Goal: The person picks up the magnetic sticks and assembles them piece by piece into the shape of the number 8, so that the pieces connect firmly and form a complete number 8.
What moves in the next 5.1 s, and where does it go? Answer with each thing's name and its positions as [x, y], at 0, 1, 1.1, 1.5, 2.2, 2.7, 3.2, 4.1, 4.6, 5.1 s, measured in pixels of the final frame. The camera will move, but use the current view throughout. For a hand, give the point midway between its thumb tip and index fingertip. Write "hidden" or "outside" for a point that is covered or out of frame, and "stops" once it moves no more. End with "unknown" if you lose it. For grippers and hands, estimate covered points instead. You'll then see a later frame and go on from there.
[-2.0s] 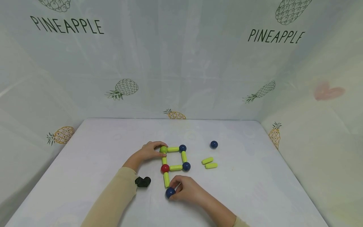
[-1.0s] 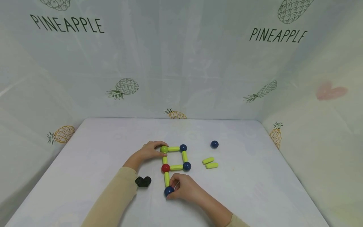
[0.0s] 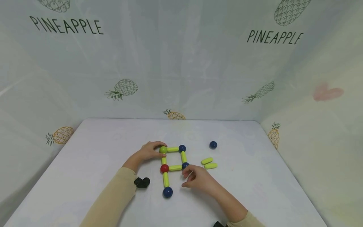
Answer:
lime green magnetic stick: [210, 166] [210, 166] [210, 166] [211, 166] [208, 169] [202, 172] [193, 178] [182, 185] [179, 187] [177, 188]
right hand: [183, 183] [212, 168] [213, 168] [215, 169] [213, 172] [206, 175] [197, 181] [185, 189] [183, 191] [181, 192]

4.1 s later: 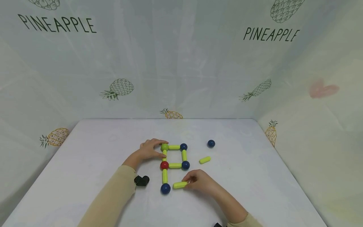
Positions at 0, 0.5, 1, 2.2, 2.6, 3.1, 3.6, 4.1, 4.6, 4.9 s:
right hand: [183, 189] [181, 191] [179, 192] [197, 173] [204, 162] [211, 152] [212, 146] stops

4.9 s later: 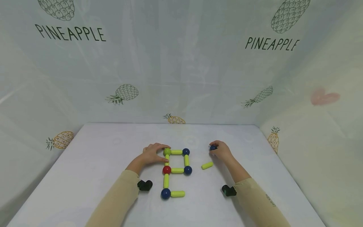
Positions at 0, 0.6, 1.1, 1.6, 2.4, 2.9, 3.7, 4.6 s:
blue magnetic ball: [213, 149] [213, 150] [207, 154] [202, 161] [196, 169] [195, 175] [191, 183] [189, 190]
right hand: [212, 150] [211, 153] [205, 156] [199, 164] [193, 174] [191, 180] [185, 190] [184, 197]

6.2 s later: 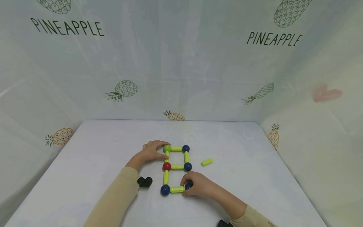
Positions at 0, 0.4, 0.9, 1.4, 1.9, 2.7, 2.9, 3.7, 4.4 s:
lime green magnetic stick: [207, 162] [207, 162] [207, 162] [207, 162] [207, 162] [207, 162] [207, 162] [203, 166] [194, 170]
right hand: [182, 195] [184, 193] [194, 181] [203, 173] [205, 168] [206, 166] [206, 166] [202, 169] [193, 173]

